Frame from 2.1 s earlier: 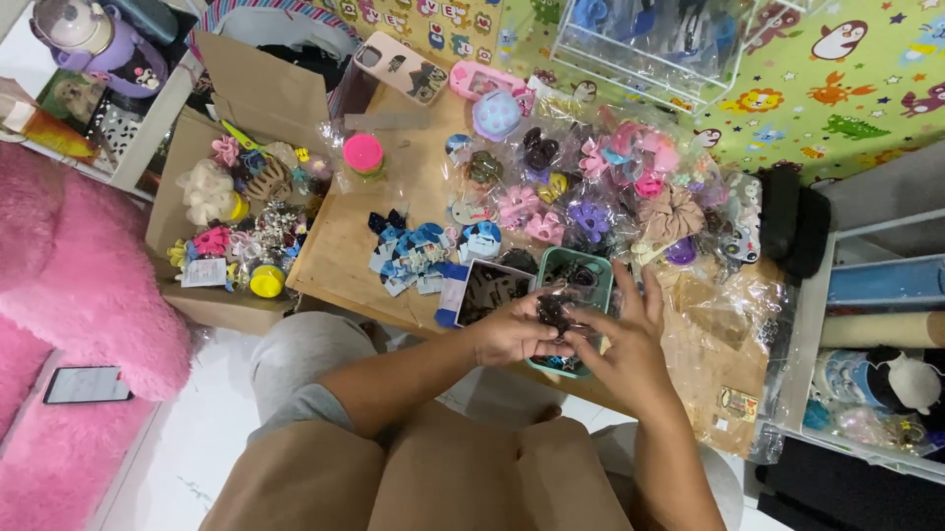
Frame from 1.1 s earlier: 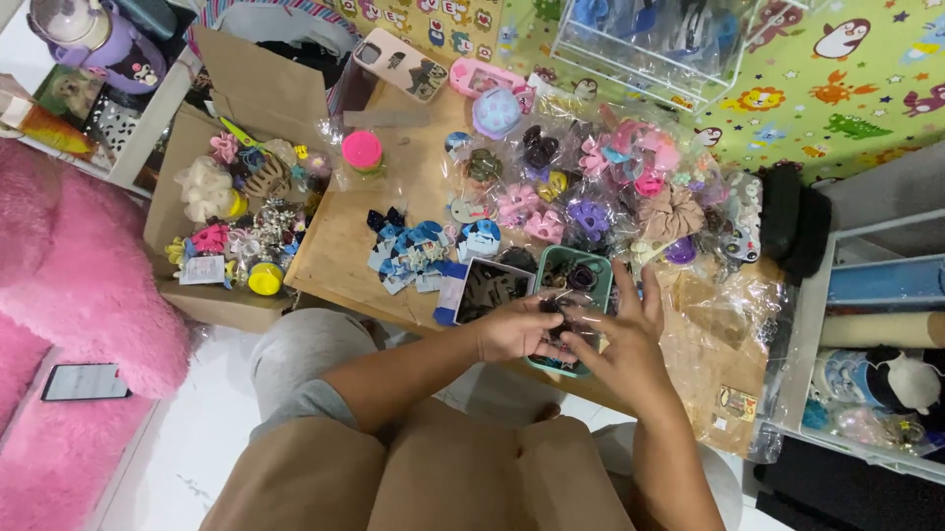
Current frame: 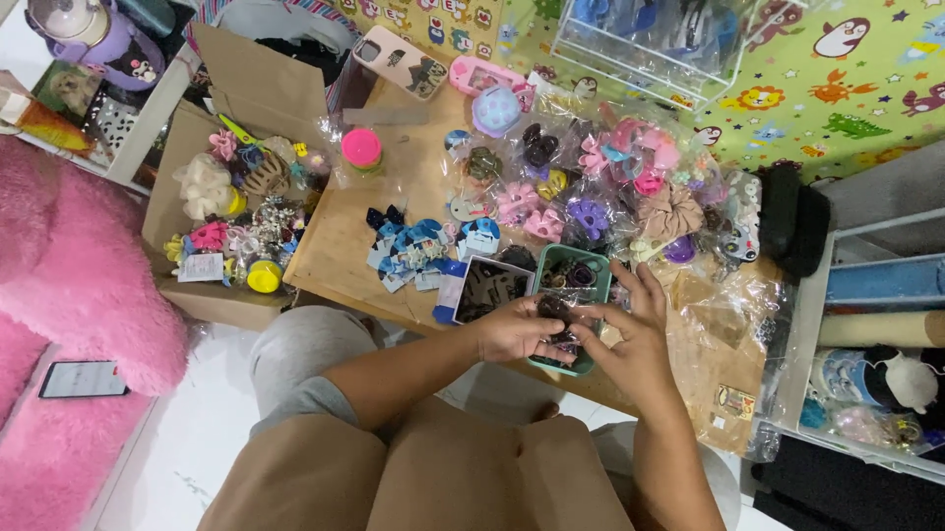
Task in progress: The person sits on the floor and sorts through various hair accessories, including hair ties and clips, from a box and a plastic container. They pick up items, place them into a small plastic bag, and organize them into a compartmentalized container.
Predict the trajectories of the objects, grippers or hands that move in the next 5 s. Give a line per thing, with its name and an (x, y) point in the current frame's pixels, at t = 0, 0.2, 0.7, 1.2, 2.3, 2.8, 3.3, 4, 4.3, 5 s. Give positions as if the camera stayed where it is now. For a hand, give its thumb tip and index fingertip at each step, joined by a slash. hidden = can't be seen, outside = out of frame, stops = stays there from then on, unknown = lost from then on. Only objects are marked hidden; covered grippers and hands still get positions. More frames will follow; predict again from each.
small clear plastic bag of dark hair clips: (560, 316) (559, 316) (567, 327) (572, 326) (518, 288) (474, 272) (437, 268) (445, 274) (442, 275) (463, 284)
left hand: (565, 326)/(575, 307) (567, 329)/(578, 311) (561, 304)/(584, 299) (562, 316)/(580, 294) (505, 267)/(513, 272) (454, 248)/(463, 252) (416, 246)/(423, 249) (424, 257)/(432, 256) (422, 256)/(432, 258) (444, 267)/(455, 269)
right hand: (575, 326)/(575, 310) (568, 329)/(564, 309) (578, 326)/(570, 318) (582, 316)/(577, 304) (533, 302)/(536, 301) (566, 270)/(570, 255) (491, 320)/(490, 298) (484, 309)/(478, 307) (484, 310)/(481, 305) (538, 299)/(539, 289)

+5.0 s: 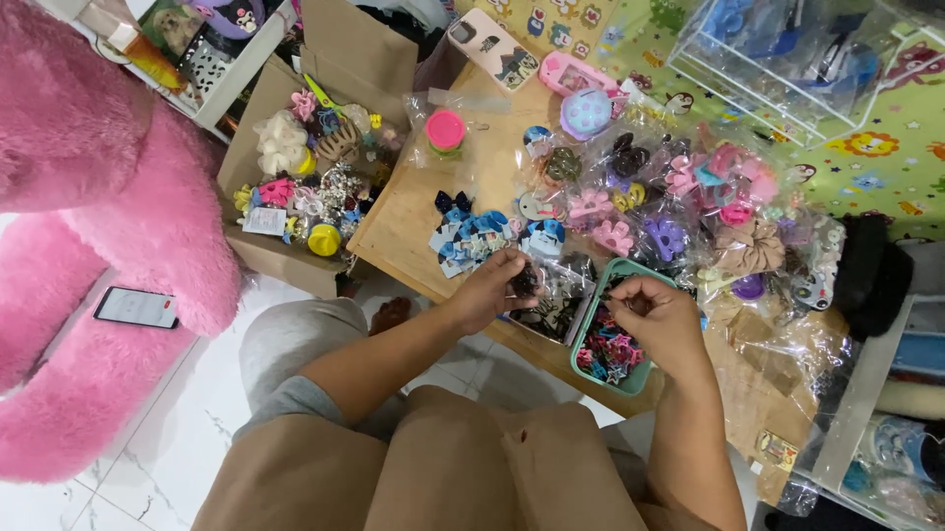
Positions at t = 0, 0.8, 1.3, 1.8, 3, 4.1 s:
small clear plastic bag of dark hair clips: (536, 280) (570, 298) (577, 300) (576, 302) (588, 310) (590, 311)
left hand: (521, 261)/(529, 264) (564, 280)/(571, 280) (567, 271)/(577, 278) (559, 271)/(582, 283) (587, 317)/(600, 298) (583, 317)/(599, 292)
right hand: (611, 309)/(614, 299) (603, 308)/(598, 307) (597, 315)/(605, 298) (579, 331)/(585, 313) (585, 327)/(588, 306) (610, 323)/(608, 323)

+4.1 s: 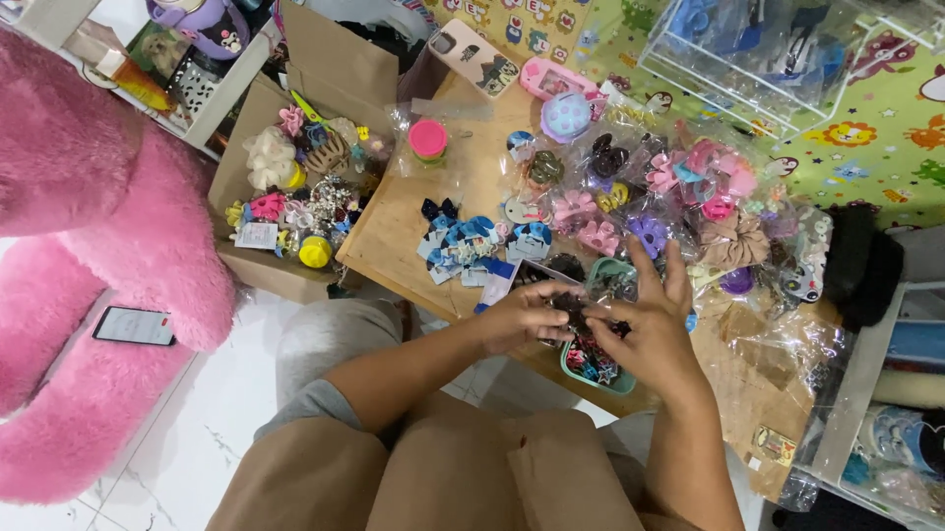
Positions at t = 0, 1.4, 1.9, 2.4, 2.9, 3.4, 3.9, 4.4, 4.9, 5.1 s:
small clear plastic bag of dark hair clips: (573, 311) (641, 344) (653, 349) (652, 346) (648, 346) (646, 346) (630, 325) (628, 285) (612, 281) (615, 289)
left hand: (567, 318)/(582, 292) (620, 338)/(628, 325) (646, 319)/(665, 319) (647, 310)/(661, 315) (646, 317)/(645, 319) (640, 318)/(642, 325) (615, 303)/(620, 310) (601, 251)/(611, 261) (599, 254)/(608, 266) (602, 265)/(609, 279)
right hand: (591, 322)/(590, 322) (676, 333)/(683, 328) (687, 340)/(687, 347) (690, 330)/(687, 337) (686, 329)/(682, 337) (692, 340)/(692, 332) (683, 307)/(691, 293) (698, 284)/(709, 264) (653, 282)/(662, 262) (649, 293)/(660, 269)

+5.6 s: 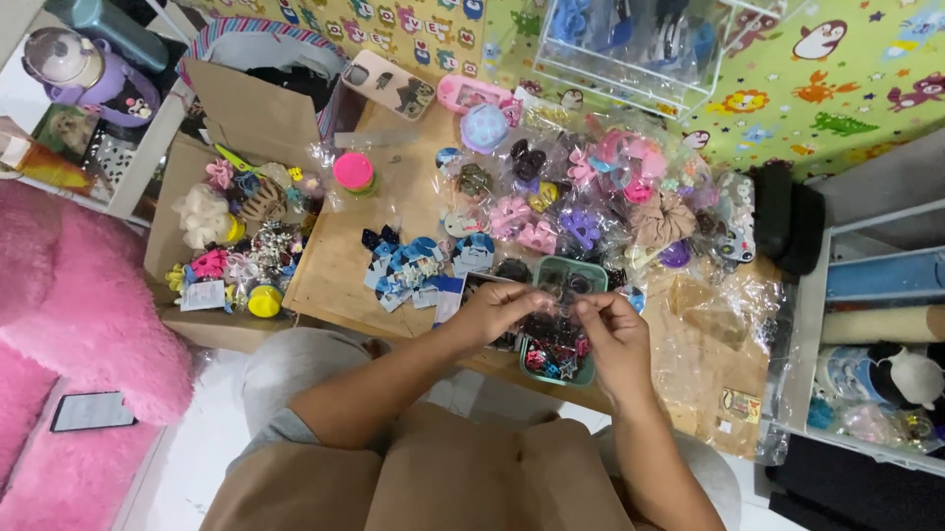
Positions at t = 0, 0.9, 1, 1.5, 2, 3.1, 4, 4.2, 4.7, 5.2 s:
small clear plastic bag of dark hair clips: (555, 316) (586, 339) (588, 340) (570, 310) (548, 294) (542, 321) (559, 319) (556, 315) (567, 310) (583, 320)
left hand: (543, 291)/(554, 296) (575, 326)/(582, 316) (576, 324)/(582, 317) (552, 287)/(558, 286) (535, 298)/(538, 274) (536, 298)/(540, 308) (538, 294)/(545, 292) (536, 291)/(543, 286) (544, 309)/(551, 295) (557, 317)/(560, 297)
right hand: (579, 302)/(578, 301) (616, 327)/(614, 325) (620, 326)/(616, 327) (598, 318)/(598, 312) (569, 300)/(571, 297) (551, 317)/(552, 319) (584, 304)/(589, 298) (577, 307)/(584, 298) (598, 309)/(596, 300) (618, 320)/(612, 318)

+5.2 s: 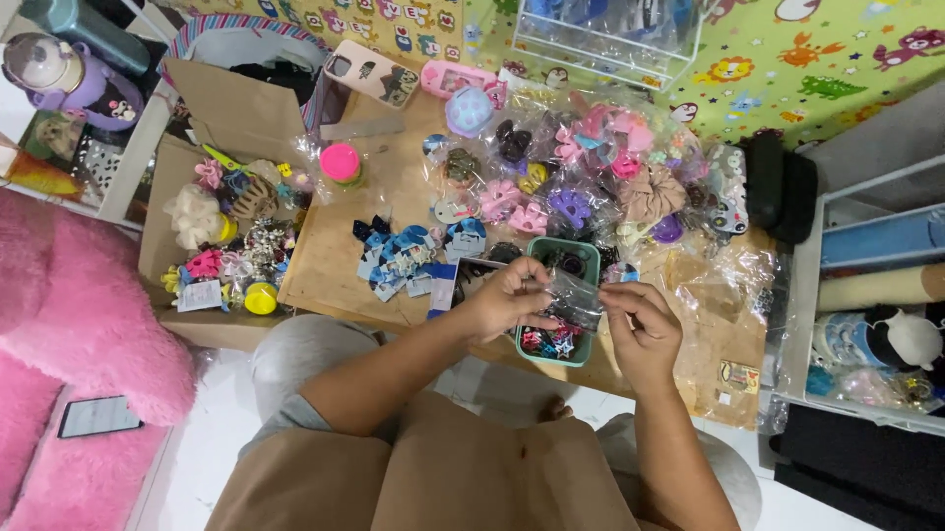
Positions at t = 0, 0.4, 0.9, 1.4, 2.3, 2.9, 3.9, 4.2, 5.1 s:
small clear plastic bag of dark hair clips: (573, 299) (590, 305) (591, 308) (583, 300) (572, 290) (572, 293) (571, 298) (568, 306) (580, 321)
left hand: (548, 299)/(550, 279) (560, 303)/(560, 293) (565, 296)/(568, 294) (557, 294)/(556, 293) (541, 285)/(539, 284) (546, 290)/(543, 287) (552, 284)/(558, 277) (555, 292)/(560, 284) (565, 324)/(568, 305)
right hand: (607, 297)/(601, 295) (626, 302)/(620, 301) (626, 304)/(621, 303) (616, 298)/(625, 288) (622, 297)/(624, 284) (603, 287)/(604, 291) (605, 284)/(610, 288) (592, 293)/(597, 298) (610, 309)/(603, 306)

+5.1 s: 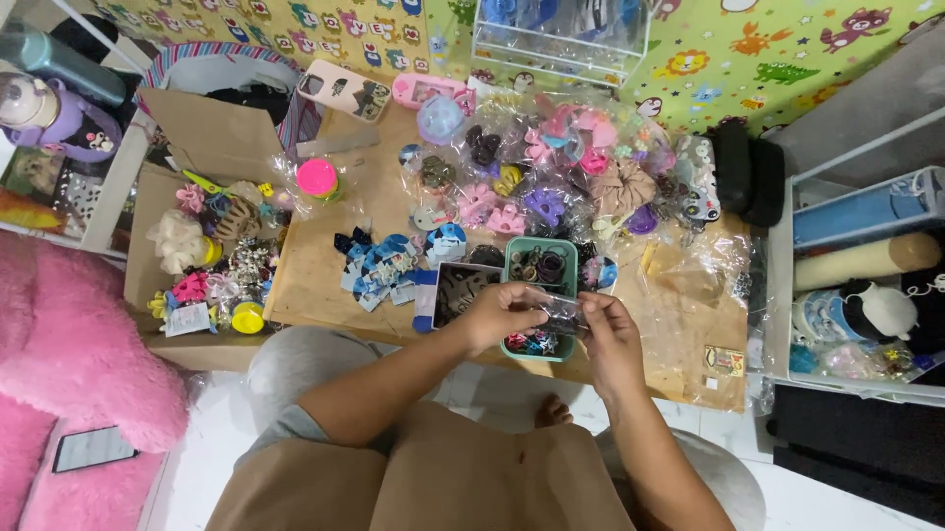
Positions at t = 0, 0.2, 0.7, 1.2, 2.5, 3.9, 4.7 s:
small clear plastic bag of dark hair clips: (560, 314) (555, 314) (551, 320) (549, 320) (550, 337) (556, 289) (539, 307)
left hand: (546, 319)/(548, 300) (550, 321)/(552, 296) (550, 321)/(554, 290) (551, 321)/(551, 308) (544, 328)/(549, 331) (542, 272)/(557, 296) (536, 303)/(541, 288)
right hand: (587, 301)/(581, 298) (570, 316)/(572, 306) (567, 317)/(568, 313) (563, 305)/(567, 306) (568, 300)/(565, 296) (578, 291)/(578, 291) (545, 298)/(550, 289)

